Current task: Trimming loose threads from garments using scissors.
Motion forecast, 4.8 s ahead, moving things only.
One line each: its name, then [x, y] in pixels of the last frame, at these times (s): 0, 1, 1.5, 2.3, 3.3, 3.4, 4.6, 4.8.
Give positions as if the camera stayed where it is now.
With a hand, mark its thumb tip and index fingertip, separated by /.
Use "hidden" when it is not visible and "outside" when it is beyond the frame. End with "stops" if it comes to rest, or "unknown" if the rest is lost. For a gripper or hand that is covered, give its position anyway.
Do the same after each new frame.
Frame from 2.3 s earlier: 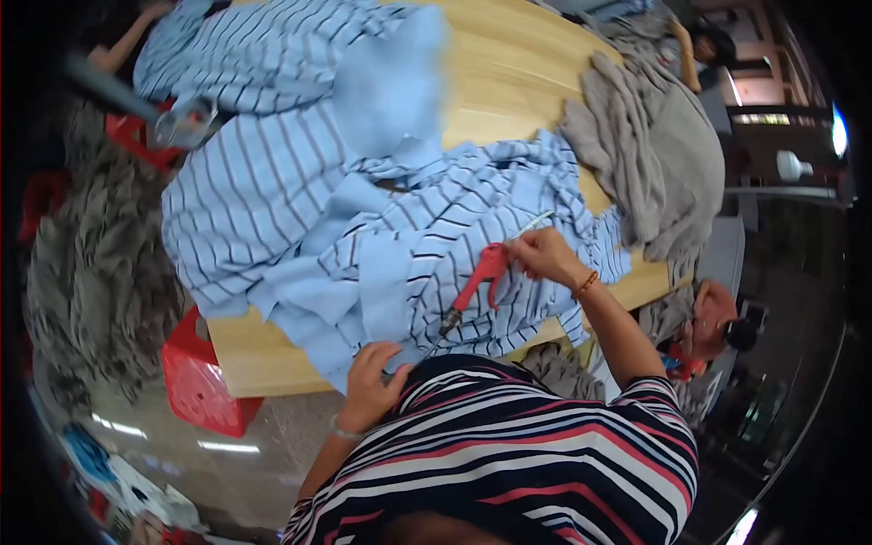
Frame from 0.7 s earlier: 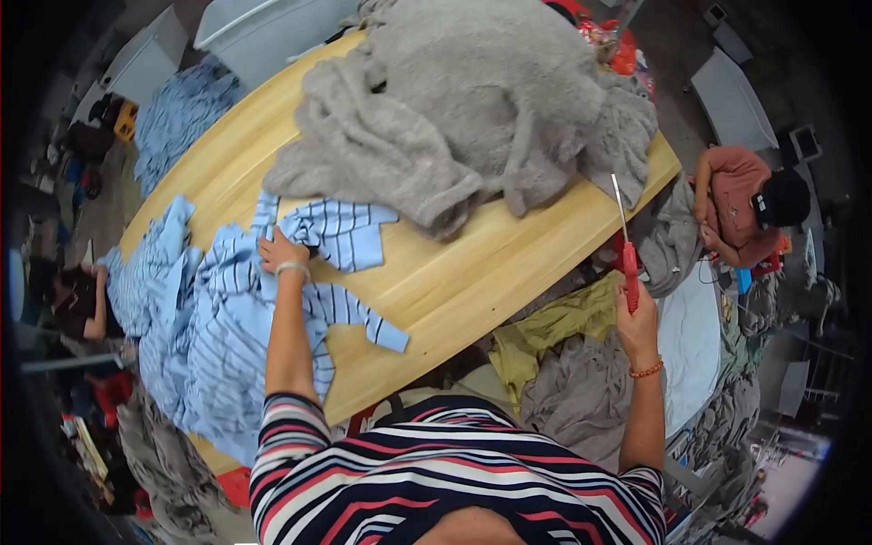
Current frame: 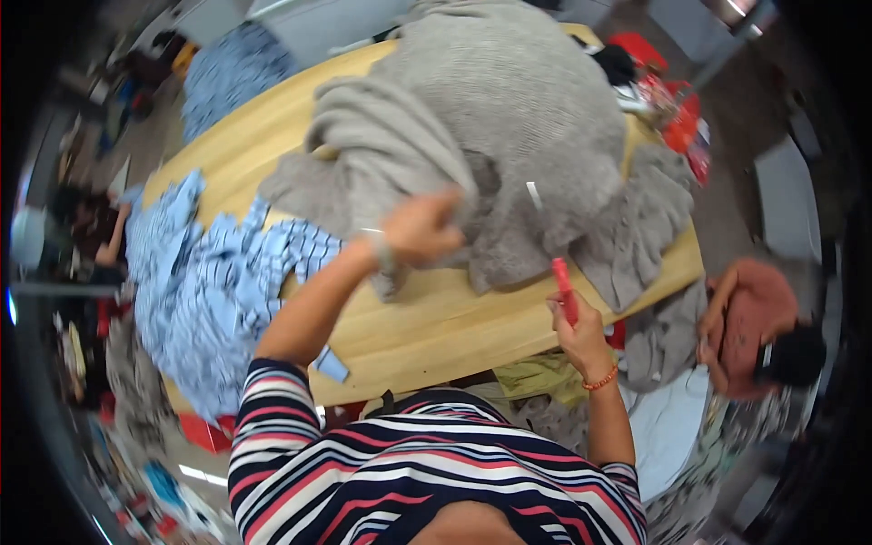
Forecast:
red air blow gun with metal nozzle: [561, 279] [437, 170] [464, 225] [475, 314] [459, 292] [456, 292] [501, 320] [500, 337]
gray knit cardigan: [379, 170] [345, 230] [359, 254] [368, 252] [363, 255] [361, 255] [383, 247] [386, 250]
left hand: [449, 236]/[450, 213] [291, 342]/[292, 317] [389, 322]/[373, 304] [424, 291]/[406, 266] [304, 352]/[295, 350] [305, 353]/[297, 351] [446, 306]/[427, 273] [442, 300]/[427, 272]
right hand: [555, 306]/[553, 301] [445, 203]/[451, 200] [468, 250]/[483, 253] [493, 319]/[496, 308] [474, 303]/[470, 292] [471, 303]/[467, 292] [518, 327]/[518, 311] [516, 342]/[516, 327]

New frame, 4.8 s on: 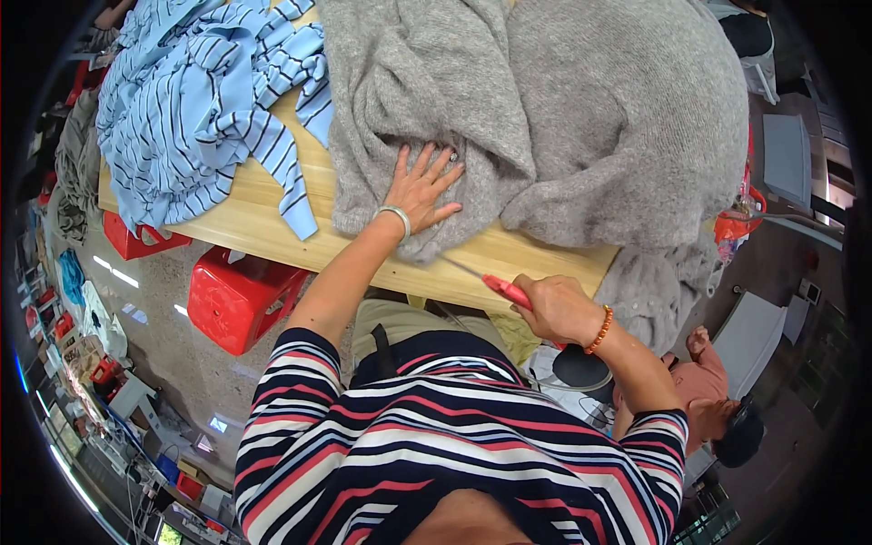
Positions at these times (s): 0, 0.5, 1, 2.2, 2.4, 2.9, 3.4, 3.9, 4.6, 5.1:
red air blow gun with metal nozzle: [504, 289] [513, 264] [476, 271] hidden hidden [654, 293] [670, 280] [610, 261] [524, 295] [538, 281]
gray knit cardigan: [425, 116] [421, 108] [404, 68] [491, 310] [533, 336] [661, 282] stops
gray knit cardigan: [627, 120] [627, 120] [627, 120] [627, 120] [627, 120] [627, 120] [596, 72] [419, 142] [417, 160] [414, 145]
left hand: [456, 206]/[460, 167] [434, 198]/[440, 175] [420, 248]/[426, 207] [446, 452]/[475, 447] [516, 462]/[545, 460] [691, 256]/[735, 238] [620, 16]/outside [324, 217]/[319, 201] [460, 245]/[467, 212] [467, 248]/[463, 222]
right hand: [517, 306]/[525, 289] [524, 290]/[532, 283] [492, 296]/[496, 286] [476, 331]/[492, 298] [530, 354]/[562, 316] [641, 307]/[650, 302] [658, 291]/[665, 278] [604, 278]/[613, 247] [530, 313]/[530, 288] [546, 302]/[548, 287]

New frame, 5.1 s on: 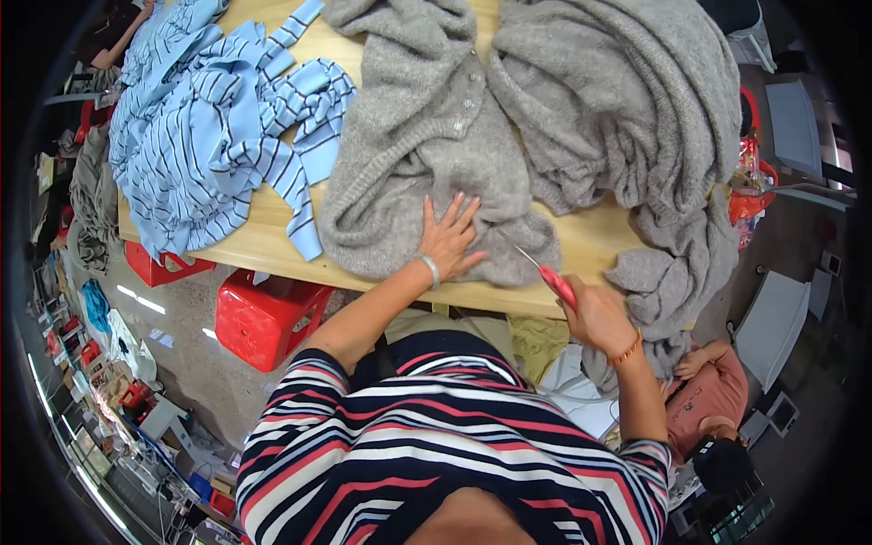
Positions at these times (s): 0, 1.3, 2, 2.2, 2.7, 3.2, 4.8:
red air blow gun with metal nozzle: [553, 281] [527, 173] [527, 135] [527, 150] [519, 174] [557, 209] hidden
gray knit cardigan: [425, 157] [424, 157] [430, 149] [425, 148] [428, 154] [425, 164] [707, 319]
left hand: [483, 253]/[478, 228] [475, 134]/[475, 98] [466, 86]/[468, 54] [464, 86]/[470, 58] [463, 86]/[471, 66] [409, 156]/[406, 122] [828, 312]/[826, 302]
right hand: [562, 301]/[564, 285] [539, 194]/[546, 188] [538, 157]/[545, 151] [536, 167]/[543, 162] [532, 194]/[538, 194] [554, 227]/[558, 219] [662, 357]/[671, 339]

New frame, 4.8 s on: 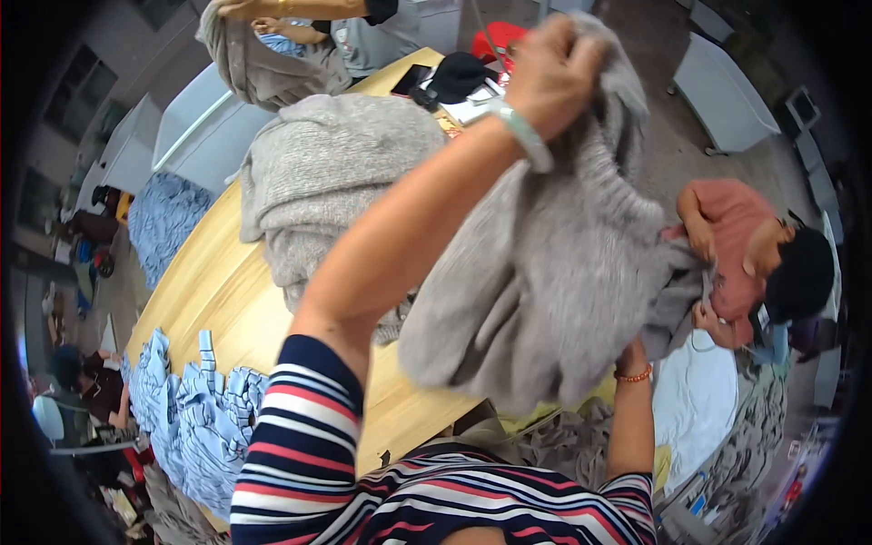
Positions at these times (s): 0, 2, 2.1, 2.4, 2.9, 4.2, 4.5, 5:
red air blow gun with metal nozzle: hidden [474, 327] [468, 329] [403, 360] [430, 425] [368, 411] [404, 433] [415, 424]
gray knit cardigan: [552, 259] [426, 325] stops
gray knit cardigan: [341, 170] [255, 404] [253, 408] [254, 409] [279, 386] [269, 380] [273, 377] [270, 390]
left hand: [579, 48]/[571, 48] [242, 478]/[253, 446] [243, 483]/[252, 446] [335, 445]/[279, 415] [325, 407]/[307, 387] [294, 378]/[295, 383] [291, 373]/[294, 373] [297, 398]/[292, 388]
right hand: [589, 315]/[584, 291] [458, 338]/[453, 323] [455, 336]/[449, 321] [403, 374]/[391, 358] [448, 428]/[433, 416] [387, 419]/[364, 398] [423, 441]/[398, 422] [429, 434]/[402, 411]

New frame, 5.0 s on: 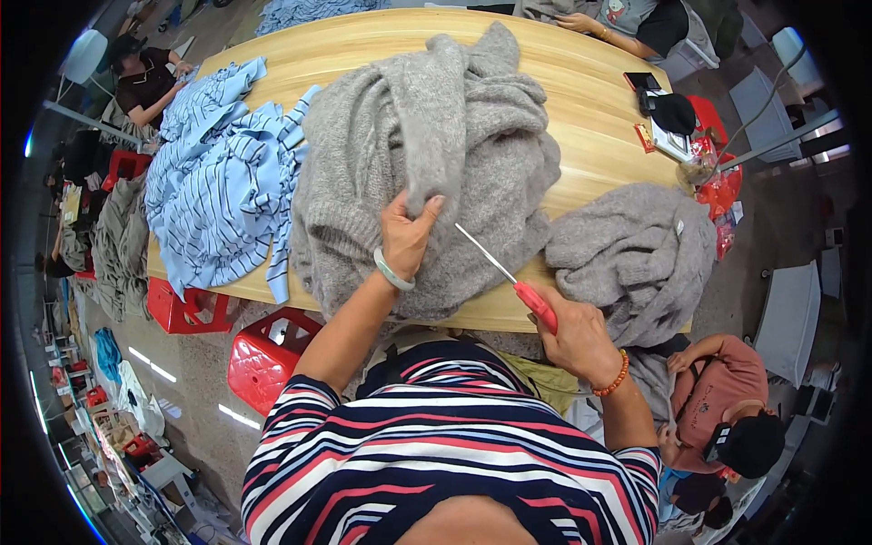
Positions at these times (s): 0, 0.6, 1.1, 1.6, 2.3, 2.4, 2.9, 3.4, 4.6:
red air blow gun with metal nozzle: [533, 302] [552, 272] [498, 198] [574, 216] [565, 233] [583, 242] [565, 235] [411, 81] [600, 181]
gray knit cardigan: [429, 170] [413, 178] [386, 177] [395, 162] [402, 149] [421, 138] [428, 149] [393, 159] [436, 154]
left hand: [439, 198]/[437, 187] [508, 334]/[508, 322] [303, 183]/[303, 161] [419, 310]/[442, 301] [474, 84]/[489, 76] [495, 175]/[506, 168] [369, 166]/[365, 157] [487, 307]/[508, 293] [490, 245]/[522, 220]
right hand: [536, 319]/[532, 284] [552, 287]/[543, 256] [499, 219]/[490, 186] [565, 235]/[563, 206] [554, 252]/[555, 221] [568, 259]/[571, 229] [555, 254]/[558, 223] [431, 124]/[425, 65] [588, 194]/[599, 187]

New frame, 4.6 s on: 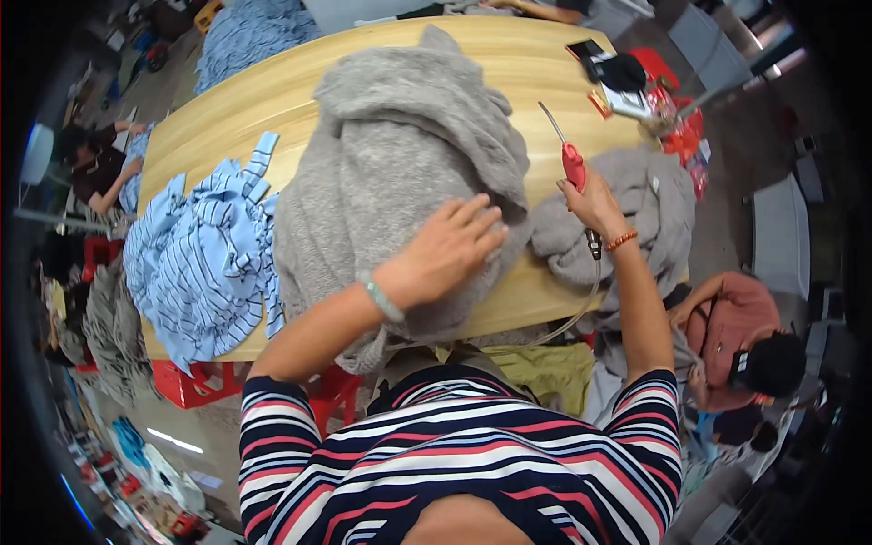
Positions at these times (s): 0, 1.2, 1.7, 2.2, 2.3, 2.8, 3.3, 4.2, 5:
red air blow gun with metal nozzle: [572, 163] [494, 371] [505, 360] [470, 379] [460, 369] [428, 293] [532, 273] [660, 244] [510, 288]
gray knit cardigan: [409, 177] [408, 189] [408, 173] [414, 190] [412, 184] [429, 160] [501, 118] [618, 222] [618, 222]
gray knit cardigan: hidden hidden hidden hidden hidden hidden [442, 184] [506, 191] [374, 223]
left hand: [483, 254]/[508, 223] [424, 306]/[449, 274] [452, 264]/[461, 244] [363, 282]/[389, 254] [337, 256]/[363, 231] [379, 231]/[381, 182] [682, 343]/[713, 317] [382, 121]/[380, 112] [318, 290]/[310, 269]
right hand: [563, 179]/[572, 170] [503, 384]/[501, 358] [510, 375]/[517, 354] [475, 392]/[474, 364] [467, 386]/[465, 356] [456, 307]/[452, 289] [647, 288]/[642, 272] [655, 251]/[666, 228] [517, 299]/[512, 262]

